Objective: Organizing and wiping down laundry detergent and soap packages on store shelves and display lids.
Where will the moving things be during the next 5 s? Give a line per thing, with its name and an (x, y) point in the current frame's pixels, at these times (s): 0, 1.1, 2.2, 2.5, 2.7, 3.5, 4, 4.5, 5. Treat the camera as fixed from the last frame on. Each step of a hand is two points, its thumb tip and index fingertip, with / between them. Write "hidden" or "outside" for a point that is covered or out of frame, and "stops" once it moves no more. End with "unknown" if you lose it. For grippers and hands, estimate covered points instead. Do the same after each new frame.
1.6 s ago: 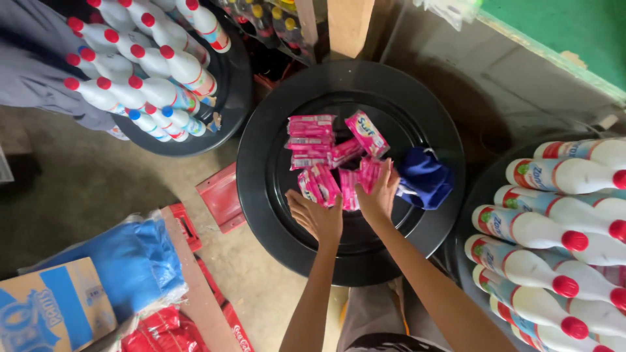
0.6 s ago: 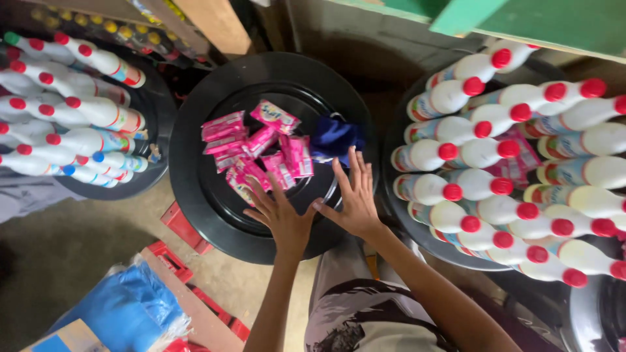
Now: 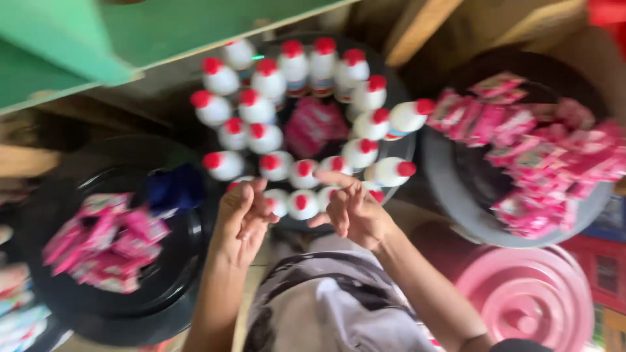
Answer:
bunch of pink Surf soap bars: (450, 112) (483, 78) (486, 87) (479, 99) (469, 106) (529, 177) (202, 304) outside (50, 318)
bunch of pink Surf soap bars: (484, 124) (532, 92) (526, 101) (511, 102) (518, 100) (603, 196) (315, 247) (177, 253) (80, 253)
left hand: (243, 190)/(256, 172) (479, 115)/(457, 69) (472, 118)/(468, 85) (476, 121)/(458, 98) (464, 128)/(445, 104) (486, 186)/(542, 131) (198, 331)/(199, 303) (123, 346)/outside (78, 305)/(40, 324)
right hand: (358, 196)/(317, 175) (500, 105)/(540, 98) (490, 118)/(521, 114) (484, 112)/(515, 110) (487, 115)/(520, 107) (616, 224)/(602, 174) (350, 254)/(315, 195) (171, 255)/(182, 231) (77, 272)/(61, 241)

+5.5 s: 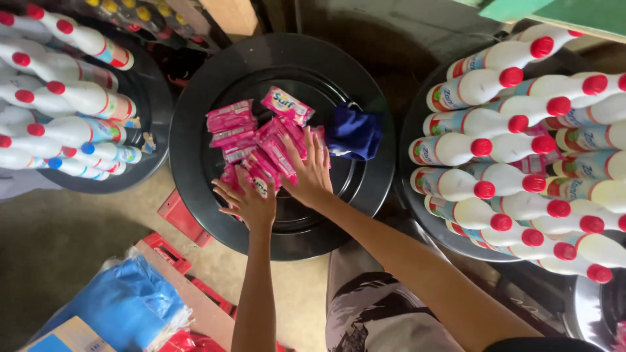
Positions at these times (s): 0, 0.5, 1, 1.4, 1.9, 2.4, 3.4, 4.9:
bunch of pink Surf soap bars: outside outside outside outside outside outside (591, 341) outside
left hand: (273, 180)/(237, 169) (311, 191)/(258, 181) outside outside outside outside outside outside
right hand: (284, 181)/(285, 137) (365, 264)/(371, 205) outside outside outside outside outside outside

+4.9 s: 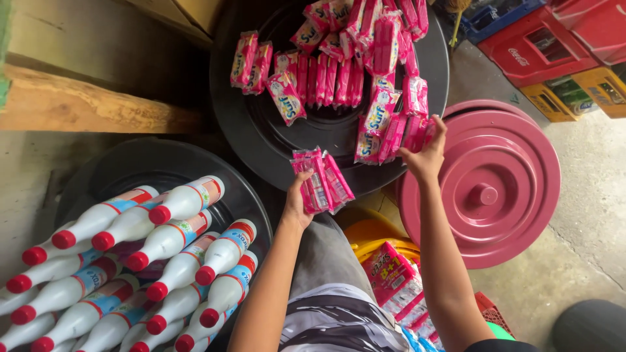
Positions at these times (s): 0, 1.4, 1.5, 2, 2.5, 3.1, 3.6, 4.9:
bunch of pink Surf soap bars: (321, 181) outside outside outside outside stops
bunch of pink Surf soap bars: (419, 134) outside outside outside outside stops
bunch of pink Surf soap bars: (377, 125) (377, 125) (377, 125) (377, 125) (377, 125) (377, 125) (377, 125) (327, 144)
bunch of pink Surf soap bars: (415, 98) (415, 98) (415, 98) (415, 98) (415, 98) (415, 98) (415, 98) (357, 140)
left hand: (310, 171)/(312, 171) outside outside outside outside outside (321, 210)/(311, 192) (338, 154)/(318, 144)
right hand: (396, 150)/(432, 115) outside outside outside outside outside (379, 169)/(402, 156) (342, 135)/(359, 130)

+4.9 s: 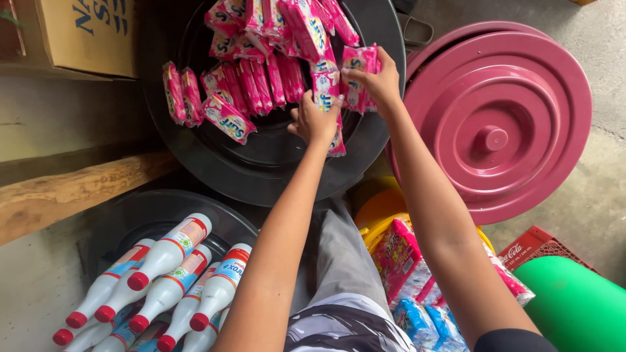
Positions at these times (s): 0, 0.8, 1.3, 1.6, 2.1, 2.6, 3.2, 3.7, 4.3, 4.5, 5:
bunch of pink Surf soap bars: (326, 93) (346, 44) (366, 58) (350, 95) (352, 103) (346, 153) outside outside outside outside outside
bunch of pink Surf soap bars: (360, 78) (405, 140) (404, 146) (409, 146) (401, 145) (400, 167) outside outside outside outside outside
left hand: (340, 100)/(315, 95) (353, 45)/(335, 47) (372, 48)/(337, 39) (360, 91)/(335, 83) (374, 116)/(323, 97) (365, 146)/(347, 141) outside outside outside outside outside
right hand: (336, 75)/(356, 62) (411, 132)/(408, 128) (413, 135)/(409, 133) (422, 133)/(415, 136) (415, 130)/(403, 133) (421, 148)/(408, 153) outside outside outside outside outside

